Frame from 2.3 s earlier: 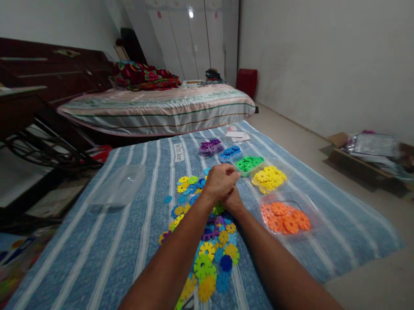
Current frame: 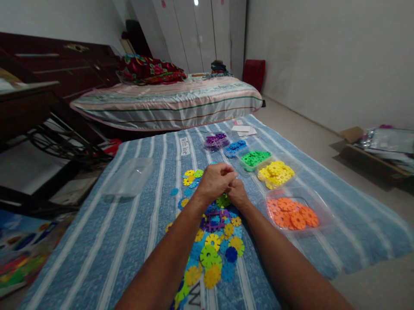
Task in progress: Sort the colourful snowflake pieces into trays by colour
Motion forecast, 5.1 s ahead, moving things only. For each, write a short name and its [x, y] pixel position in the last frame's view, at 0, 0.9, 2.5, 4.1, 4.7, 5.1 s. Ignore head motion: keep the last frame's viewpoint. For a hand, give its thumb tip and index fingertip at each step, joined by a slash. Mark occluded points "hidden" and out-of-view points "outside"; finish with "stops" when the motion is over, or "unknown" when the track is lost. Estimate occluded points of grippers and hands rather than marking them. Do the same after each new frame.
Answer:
yellow snowflake piece: [201, 222] [201, 222] [203, 211] [200, 224] [226, 199] hidden
left hand: [237, 174]/[236, 175] [198, 230]/[197, 226] [208, 216]/[208, 218] [201, 225]/[196, 231] [228, 193]/[223, 196] [251, 174]/[251, 177]

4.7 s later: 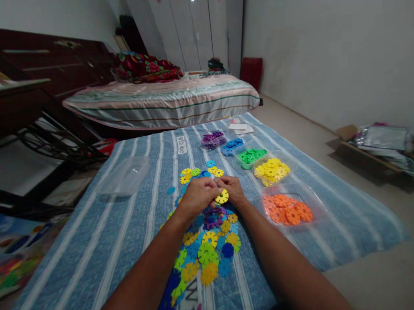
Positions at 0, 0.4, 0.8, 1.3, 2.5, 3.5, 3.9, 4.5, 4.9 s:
left hand: [223, 190]/[218, 193] [246, 171]/[246, 174] [210, 208]/[211, 213] [212, 243]/[208, 246] [235, 169]/[233, 174] [179, 203]/[180, 205] [175, 208]/[174, 212] [178, 226]/[174, 228] [183, 212]/[180, 215]

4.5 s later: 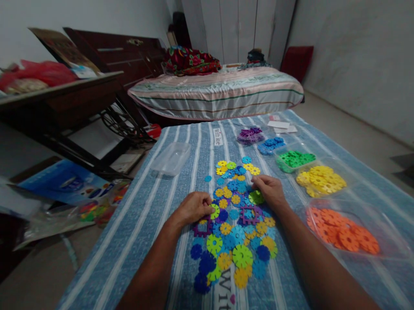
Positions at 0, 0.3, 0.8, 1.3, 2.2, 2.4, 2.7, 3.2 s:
yellow snowflake piece: [221, 171] [221, 171] [221, 171] [220, 172] [293, 166] hidden hidden hidden
left hand: [213, 210]/[209, 210] [218, 198]/[214, 200] [219, 174]/[216, 173] [219, 175]/[215, 176] [291, 166]/[287, 166] [299, 169]/[294, 169] [242, 163]/[241, 165] unknown

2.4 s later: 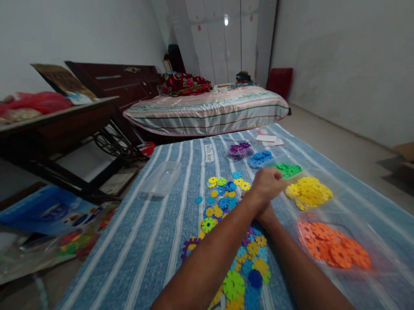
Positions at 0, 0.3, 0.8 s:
left hand: [287, 183]/[283, 184] [233, 180]/[232, 182] unknown

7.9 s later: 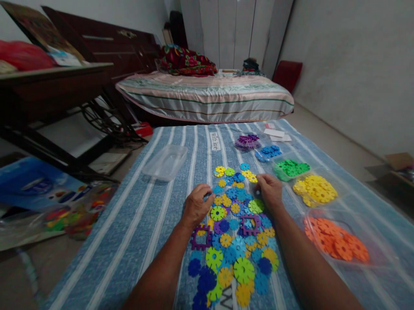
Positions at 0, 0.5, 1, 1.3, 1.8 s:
lime green snowflake piece: [230, 171] [230, 171] [231, 172] [232, 170] [219, 185]
left hand: [213, 194]/[214, 195] [212, 192]/[214, 195] [228, 177]/[231, 174] [230, 174]/[232, 176] [213, 186]/[216, 188]

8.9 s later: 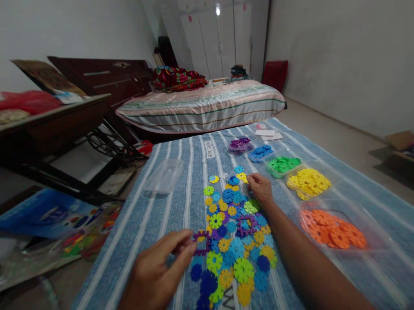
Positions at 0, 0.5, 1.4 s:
purple square frame piece: [201, 243] [201, 246] [229, 144]

